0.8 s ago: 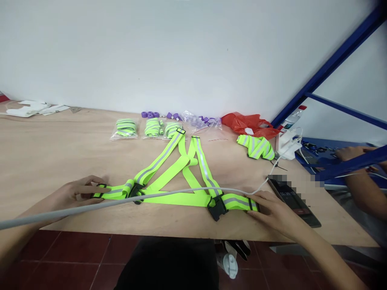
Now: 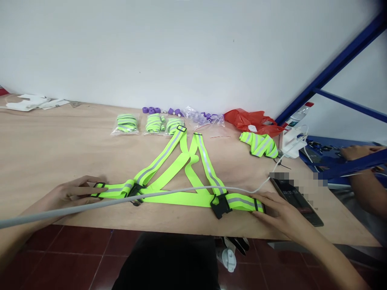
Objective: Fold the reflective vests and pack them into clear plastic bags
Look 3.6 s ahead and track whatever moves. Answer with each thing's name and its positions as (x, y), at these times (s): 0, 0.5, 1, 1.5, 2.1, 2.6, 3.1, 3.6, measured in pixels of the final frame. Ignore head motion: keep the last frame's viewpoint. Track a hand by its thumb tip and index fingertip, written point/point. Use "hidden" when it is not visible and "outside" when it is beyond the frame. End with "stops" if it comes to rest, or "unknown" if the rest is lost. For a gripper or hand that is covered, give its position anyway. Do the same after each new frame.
neon green reflective strap vest: (180, 177) (179, 177) (179, 175) (179, 176) (180, 177) (188, 176) stops
left hand: (97, 196)/(109, 191) (117, 206)/(134, 193) (131, 203)/(145, 189) (132, 200)/(141, 186) (136, 200)/(145, 183) (167, 203)/(168, 186) (174, 205)/(173, 186) (175, 207)/(175, 187)
right hand: (252, 209)/(245, 195) (232, 214)/(226, 188) (220, 213)/(210, 204) (222, 213)/(210, 202) (224, 211)/(213, 196) (213, 207)/(209, 192) (209, 209)/(206, 195) (207, 211)/(204, 196)

